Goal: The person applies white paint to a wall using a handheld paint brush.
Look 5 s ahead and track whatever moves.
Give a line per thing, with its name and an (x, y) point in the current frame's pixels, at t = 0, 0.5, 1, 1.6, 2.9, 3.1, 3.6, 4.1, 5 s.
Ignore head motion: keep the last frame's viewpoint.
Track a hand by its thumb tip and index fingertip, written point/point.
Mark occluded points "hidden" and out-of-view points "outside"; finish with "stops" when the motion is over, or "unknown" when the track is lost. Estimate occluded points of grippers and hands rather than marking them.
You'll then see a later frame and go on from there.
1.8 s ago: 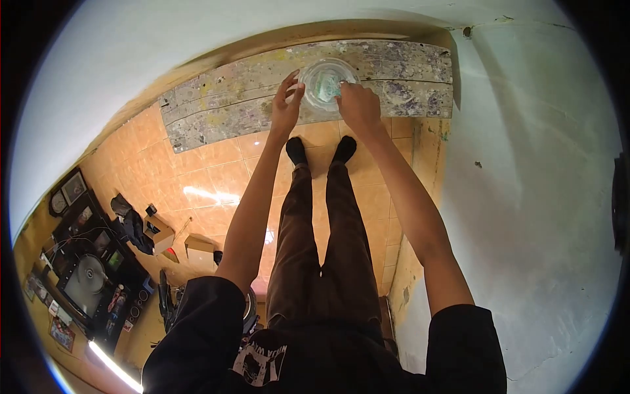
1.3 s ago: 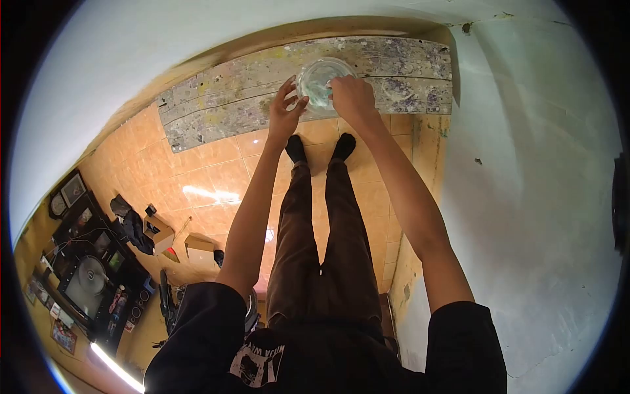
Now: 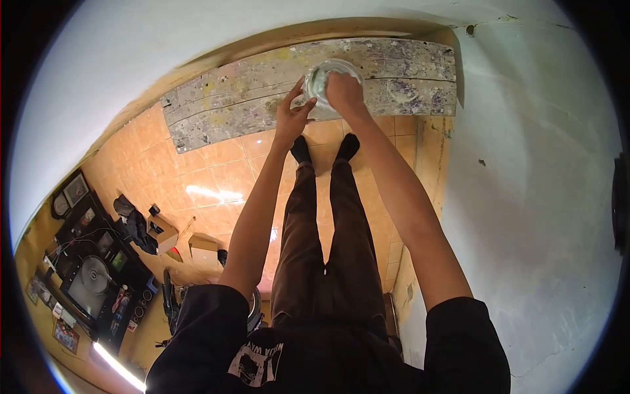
wide green paint brush: (321, 82) (322, 85) (321, 94) (334, 72) (329, 81) (323, 90) (330, 78) (331, 81) (319, 88)
right hand: (329, 82)/(333, 82) (330, 86)/(332, 82) (329, 88)/(329, 88) (340, 81)/(340, 82) (335, 87)/(334, 87) (331, 96)/(330, 95) (338, 87)/(335, 85) (343, 89)/(342, 89) (324, 88)/(329, 86)

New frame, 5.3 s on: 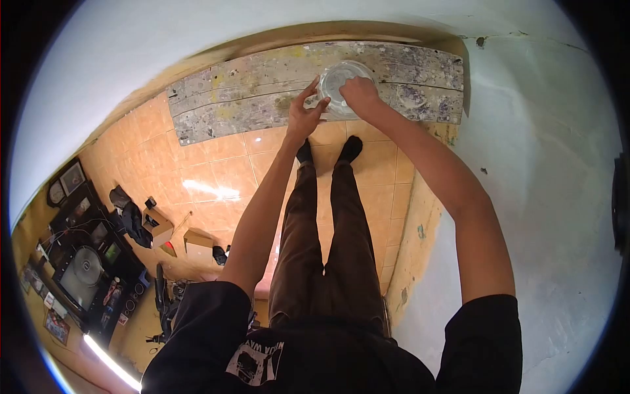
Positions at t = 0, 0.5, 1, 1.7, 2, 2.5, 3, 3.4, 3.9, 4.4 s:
wide green paint brush: (343, 92) (337, 81) (333, 89) (340, 80) (340, 82) (337, 98) (347, 96) (359, 104) (375, 105) (418, 136)
left hand: (330, 100)/(320, 77) (330, 100)/(320, 77) (330, 97)/(319, 75) (329, 98)/(319, 77) (329, 97)/(319, 76) (329, 100)/(320, 79) (329, 100)/(317, 78) (330, 99)/(315, 81) (317, 109)/(311, 99) (365, 136)/(367, 128)
right hand: (349, 95)/(349, 94) (342, 83)/(348, 81) (342, 95)/(344, 97) (350, 87)/(348, 88) (348, 88)/(347, 87) (339, 98)/(346, 97) (356, 110)/(358, 113) (363, 125)/(363, 124) (372, 129)/(370, 137) (404, 173)/(402, 172)

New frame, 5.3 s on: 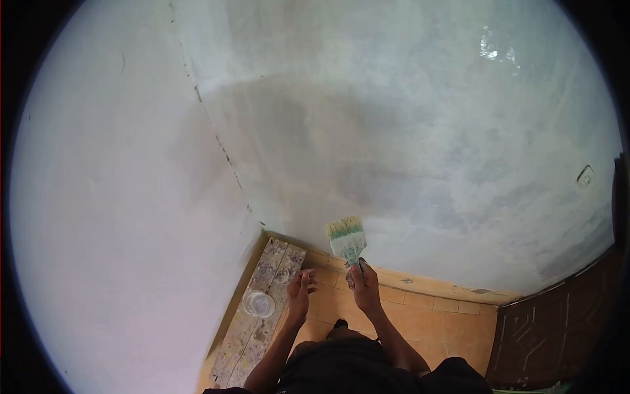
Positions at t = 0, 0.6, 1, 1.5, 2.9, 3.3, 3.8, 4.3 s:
wide green paint brush: (348, 241) (362, 231) (328, 195) (298, 135) (297, 129) (293, 150) (299, 153) (301, 121)
left hand: (304, 274)/(311, 273) (305, 248)/(312, 248) (277, 210)/(285, 210) (263, 189)/(272, 191) (267, 176)/(275, 178) stops
right hand: (352, 266)/(347, 268) (358, 253)/(352, 256) (322, 214)/(317, 217) (292, 152)/(288, 163) (291, 144)/(286, 154) (293, 161)/(287, 172) (297, 165)/(289, 174) (294, 137)/(289, 149)

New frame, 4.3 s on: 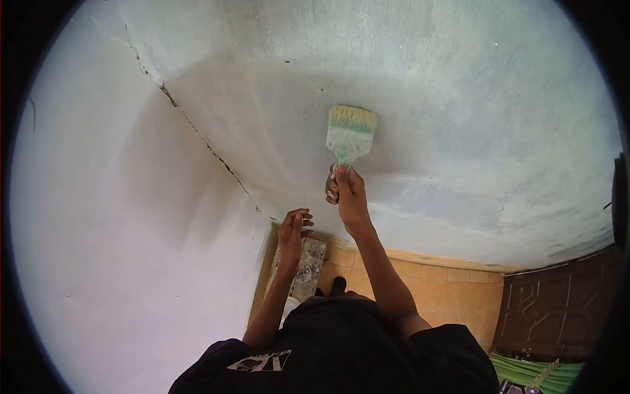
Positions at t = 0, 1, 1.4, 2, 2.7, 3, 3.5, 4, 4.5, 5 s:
wide green paint brush: (349, 136) (345, 143) (341, 159) (332, 111) (324, 152) (330, 117) (333, 122) (326, 126) (325, 141) (311, 146)
left hand: (298, 215)/(308, 212) (296, 208)/(305, 206) (296, 205)/(305, 204) (288, 200)/(301, 207) (264, 110)/(253, 93) (257, 107)/(246, 86) (236, 106)/(218, 87) stops
right hand: (343, 163)/(335, 179) (338, 168)/(333, 186) (337, 182)/(331, 199) (329, 141)/(323, 163) (321, 174)/(316, 191) (324, 142)/(317, 162) (325, 145)/(318, 164) (319, 149)/(312, 166) (320, 162)/(313, 179) (307, 168)/(303, 186)

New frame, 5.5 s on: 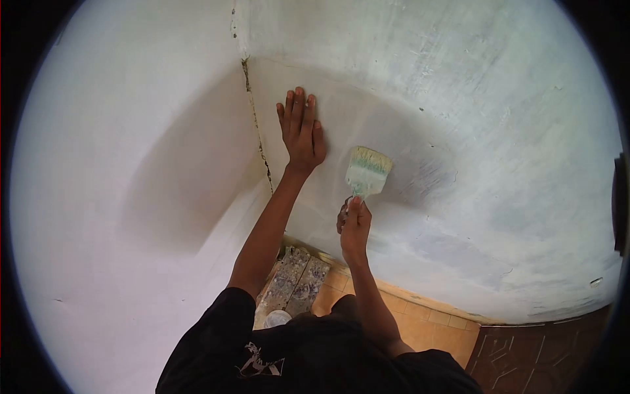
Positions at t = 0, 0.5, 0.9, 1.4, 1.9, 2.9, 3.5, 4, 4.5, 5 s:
wide green paint brush: (366, 174) (353, 164) (345, 162) (335, 161) (328, 163) (347, 157) (335, 133) (335, 123) (360, 159) (396, 158)
left hand: (317, 123)/(309, 96) (308, 121)/(306, 95) (305, 123)/(307, 98) (302, 123)/(305, 99) (301, 123)/(303, 99) (298, 121)/(300, 98) (296, 122)/(292, 96) unknown
right hand: (358, 194)/(347, 210) (343, 187)/(333, 204) (337, 184)/(328, 201) (326, 183)/(316, 200) (321, 184)/(313, 202) (333, 182)/(325, 194) (324, 158)/(317, 176) (323, 152)/(317, 172) (346, 183)/(337, 200) (382, 184)/(368, 201)

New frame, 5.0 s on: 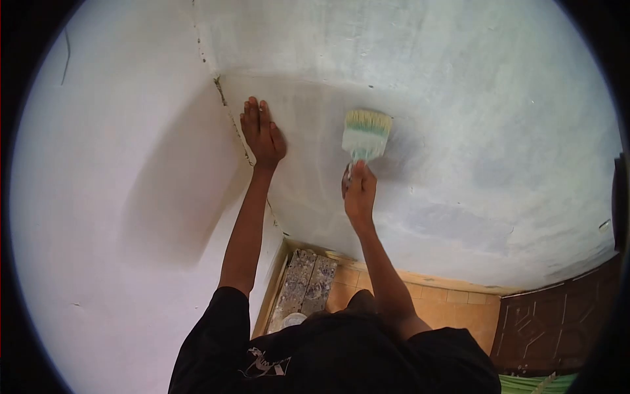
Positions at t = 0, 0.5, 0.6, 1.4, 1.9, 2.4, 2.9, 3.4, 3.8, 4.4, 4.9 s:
wide green paint brush: (364, 137) (398, 146) (390, 166) (408, 177) (413, 192) (413, 209) (418, 214) (440, 216) (445, 223) (428, 219) (456, 221)
right hand: (356, 163)/(347, 181) (389, 172)/(379, 187) (386, 186)/(376, 201) (404, 198)/(393, 215) (412, 208)/(402, 226) (413, 225)/(402, 240) (419, 227)/(411, 242) (439, 229)/(428, 242) (444, 235)/(434, 248) (426, 230)/(419, 243) (454, 232)/(442, 244)

